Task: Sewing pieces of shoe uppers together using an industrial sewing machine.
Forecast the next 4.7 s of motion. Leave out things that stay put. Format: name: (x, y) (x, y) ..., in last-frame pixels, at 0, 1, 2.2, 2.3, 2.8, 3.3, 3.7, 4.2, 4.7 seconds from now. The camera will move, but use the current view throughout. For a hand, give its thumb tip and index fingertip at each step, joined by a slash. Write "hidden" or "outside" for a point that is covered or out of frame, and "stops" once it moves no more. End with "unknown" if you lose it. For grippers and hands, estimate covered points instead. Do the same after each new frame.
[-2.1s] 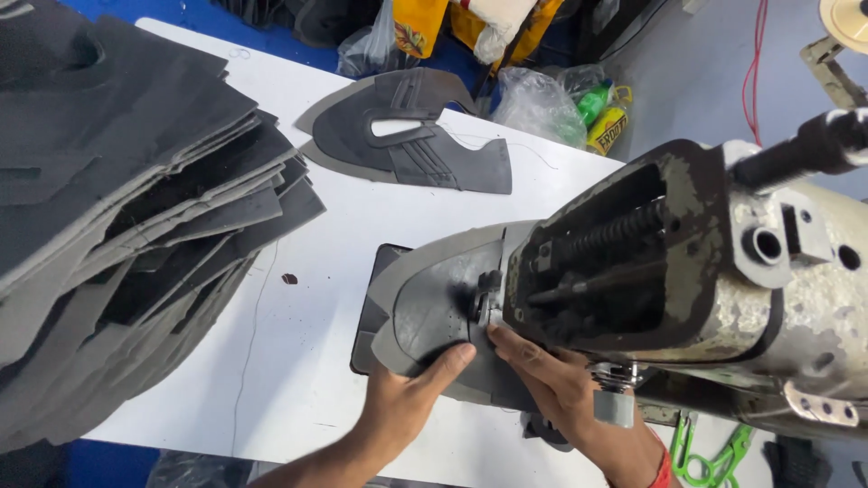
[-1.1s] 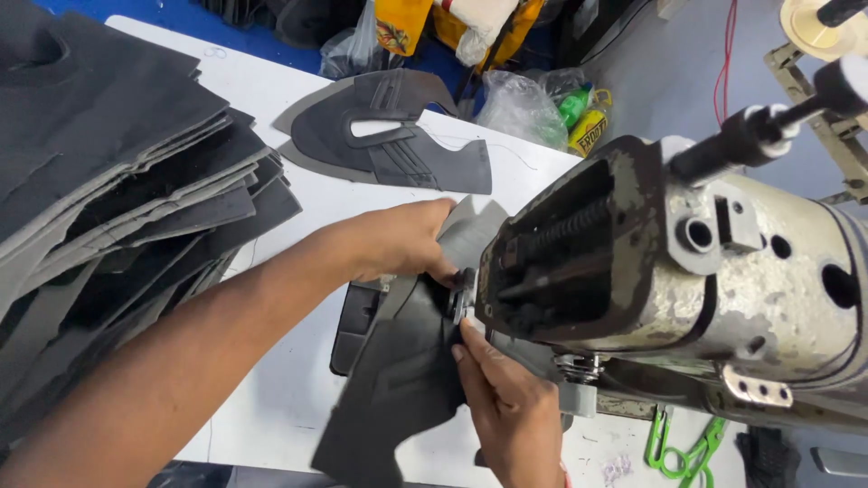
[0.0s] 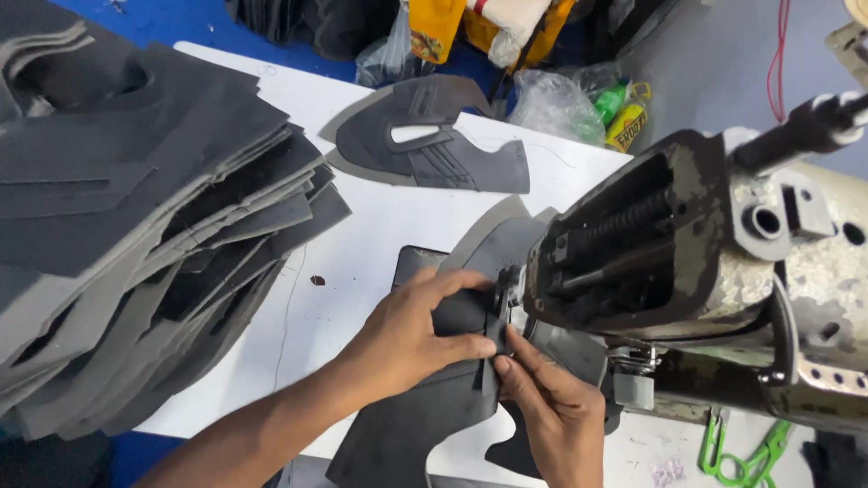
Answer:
dark grey shoe upper: (468, 346) (482, 318) (465, 313) (467, 310) (462, 370) (474, 362) (480, 349) (473, 334) (476, 314)
left hand: (489, 346)/(484, 281) (495, 302)/(479, 230) (469, 280)/(486, 264) (472, 275)/(493, 265) (489, 347)/(470, 320) (492, 358)/(487, 311) (504, 333)/(498, 281) (475, 336)/(432, 316) (472, 330)/(469, 324)
right hand: (505, 365)/(511, 332) (506, 349)/(514, 329) (520, 384)/(524, 340) (520, 379)/(522, 334) (544, 412)/(598, 358) (478, 417)/(544, 355) (498, 383)/(554, 330) (491, 399)/(544, 335) (487, 370)/(545, 312)

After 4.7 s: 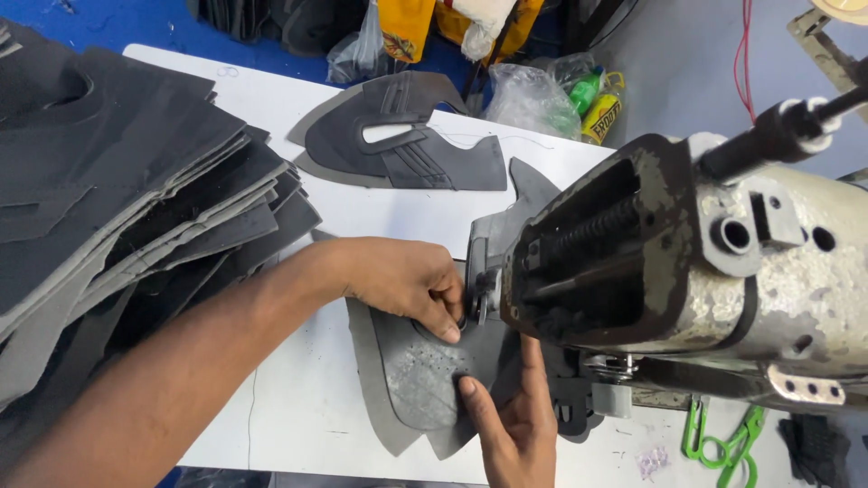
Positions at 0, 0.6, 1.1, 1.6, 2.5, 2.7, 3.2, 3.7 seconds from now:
dark grey shoe upper: (454, 325) (440, 322) (427, 313) (417, 325) (465, 329) (460, 323) (464, 296) (464, 277)
left hand: (450, 343)/(448, 336) (468, 345)/(455, 342) (484, 335)/(460, 322) (472, 335)/(443, 336) (468, 369)/(467, 321) (465, 378)/(472, 318) (471, 337)/(475, 279) (474, 307)/(475, 274)
right hand: (468, 383)/(526, 318) (517, 346)/(529, 344) (557, 336)/(561, 328) (499, 370)/(519, 330) (510, 423)/(525, 367) (520, 405)/(529, 351) (527, 352)/(542, 348) (541, 341)/(537, 324)

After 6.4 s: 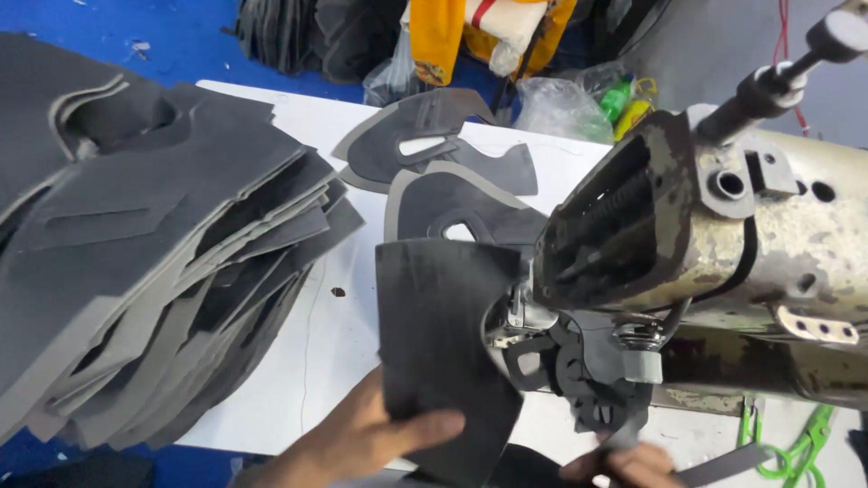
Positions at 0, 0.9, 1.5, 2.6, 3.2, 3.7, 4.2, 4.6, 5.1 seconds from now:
dark grey shoe upper: (454, 359) (487, 341) (479, 344) (482, 346) (484, 341) (482, 337) (486, 325) (469, 329) (473, 320)
black U-shaped eyelet strip: (665, 464) (664, 369) (525, 379) (503, 373) (504, 368) (505, 345) (512, 332) (496, 341) (502, 338)
left hand: (451, 421)/(452, 361) (451, 390)/(458, 346) (458, 390)/(470, 370) (478, 412)/(476, 383) (476, 397)/(478, 374) (478, 396)/(478, 375) (478, 396)/(481, 369) (480, 385)/(481, 362) (483, 372)/(483, 339)
right hand: (631, 439)/(609, 426) (658, 401)/(656, 386) (516, 437)/(506, 386) (534, 434)/(549, 422) (535, 418)/(550, 407) (493, 366)/(515, 350) (498, 358)/(497, 339) (497, 339)/(497, 333) (539, 314)/(551, 303)

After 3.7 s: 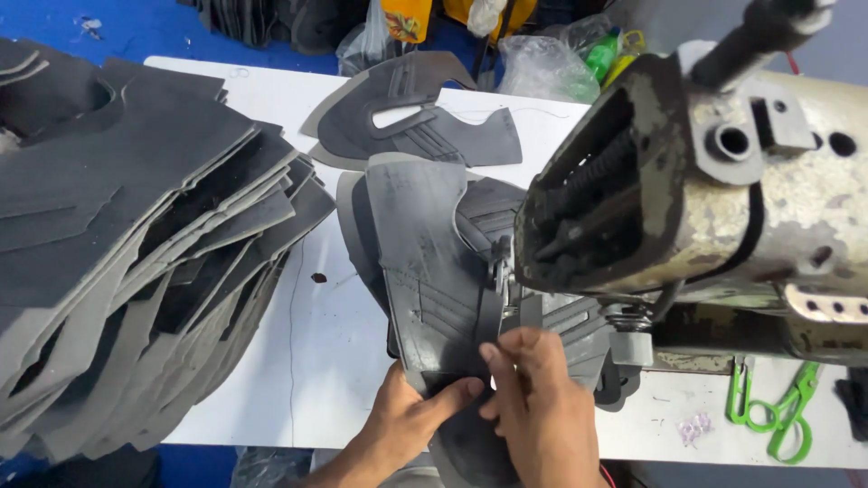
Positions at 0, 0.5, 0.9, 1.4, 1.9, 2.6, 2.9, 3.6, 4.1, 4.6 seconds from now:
dark grey shoe upper: (437, 233) (437, 233) (437, 233) (437, 233) (377, 220) (377, 99) (377, 99) hidden hidden hidden
dark grey shoe upper: (475, 325) (478, 313) (460, 318) (464, 308) (467, 297) (470, 309) (469, 298) (470, 274) (483, 261) (495, 291)
black U-shaped eyelet strip: (499, 332) (505, 318) (489, 329) (495, 325) (495, 313) (492, 326) (497, 308) (492, 270) (495, 268) (510, 274)
left hand: (473, 387)/(472, 365) (473, 388)/(475, 359) (475, 376)/(475, 351) (476, 363)/(476, 327) (478, 345)/(478, 307) (480, 359)/(483, 338) (483, 348)/(486, 328) (481, 310)/(450, 271) (479, 290)/(453, 233) (503, 256)/(538, 243)
right hand: (486, 356)/(510, 337) (492, 347)/(490, 327) (489, 327)/(489, 320) (532, 298)/(545, 285) (462, 85)/(491, 78) (531, 341)/(495, 303) (537, 341)/(491, 299) (520, 335)/(518, 308) (518, 324)/(515, 301) (513, 317)/(526, 301)

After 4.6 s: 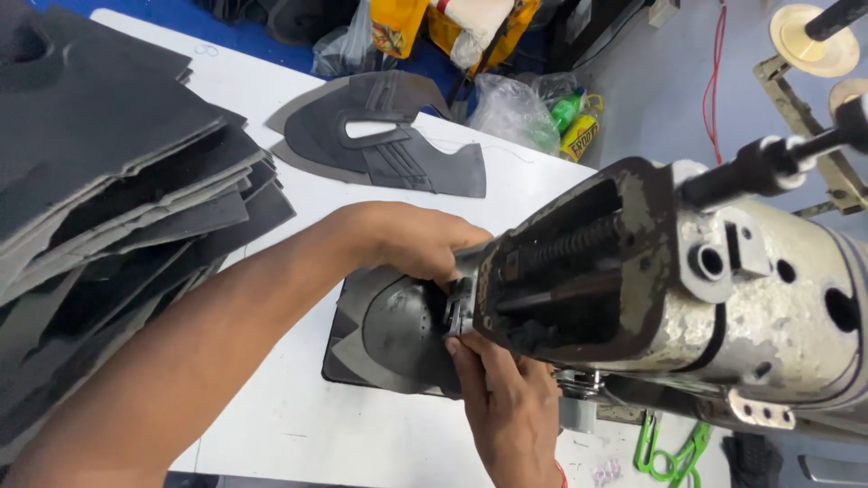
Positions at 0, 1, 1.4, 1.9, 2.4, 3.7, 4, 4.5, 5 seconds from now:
dark grey shoe upper: (441, 319) (424, 331) (427, 338) (434, 356) (412, 355) (412, 357) (411, 348) (422, 319) (400, 310)
black U-shaped eyelet strip: (458, 305) (438, 323) (440, 328) (436, 333) (434, 341) (432, 330) (434, 318) (443, 286) (399, 264)
left hand: (454, 286)/(489, 278) (407, 385)/(413, 346) (419, 365)/(420, 351) (418, 342)/(414, 320) (426, 305)/(438, 287) (415, 349)/(420, 293) (418, 335)/(424, 279) (429, 298)/(428, 247) (378, 316)/(366, 279)
right hand: (455, 348)/(469, 335) (449, 375)/(445, 336) (460, 371)/(478, 342) (450, 367)/(449, 335) (440, 369)/(446, 335) (432, 380)/(445, 347) (434, 371)/(447, 340) (445, 352)/(451, 327) (443, 394)/(456, 357)

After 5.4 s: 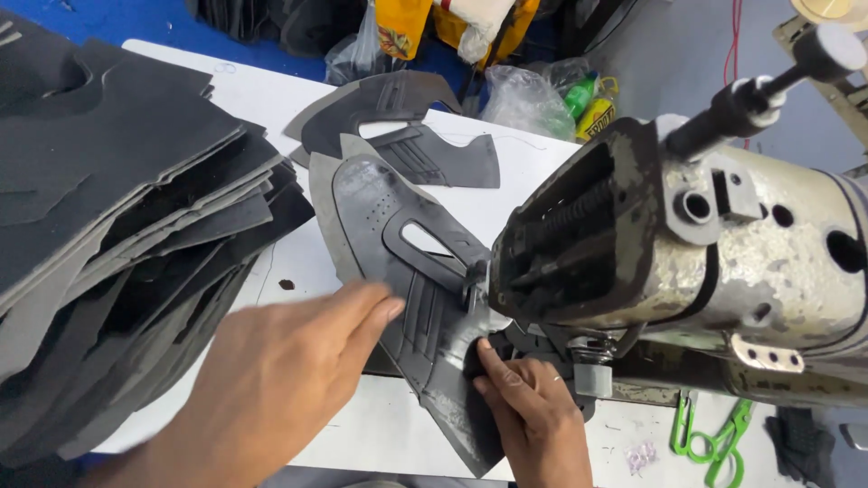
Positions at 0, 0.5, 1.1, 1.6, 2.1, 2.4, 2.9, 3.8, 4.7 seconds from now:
dark grey shoe upper: (434, 291) (443, 361) (449, 366) (446, 351) (453, 331) (442, 319) (444, 294) (414, 307) (406, 320)
black U-shaped eyelet strip: (431, 247) (440, 344) (451, 340) (459, 312) (464, 294) (457, 284) (461, 259) (424, 288) (433, 290)
left hand: (390, 322)/(373, 314) (470, 323)/(459, 290) (463, 342)/(450, 304) (471, 328)/(456, 309) (466, 326)/(438, 295) (441, 334)/(431, 341) (440, 310)/(441, 311) (466, 319)/(449, 308) (458, 318)/(426, 319)
right hand: (481, 387)/(482, 342) (550, 404)/(563, 381) (447, 436)/(519, 350) (468, 393)/(520, 330) (456, 388)/(509, 323) (450, 386)/(496, 323) (452, 365)/(494, 316) (526, 315)/(531, 300) (486, 350)/(506, 316)

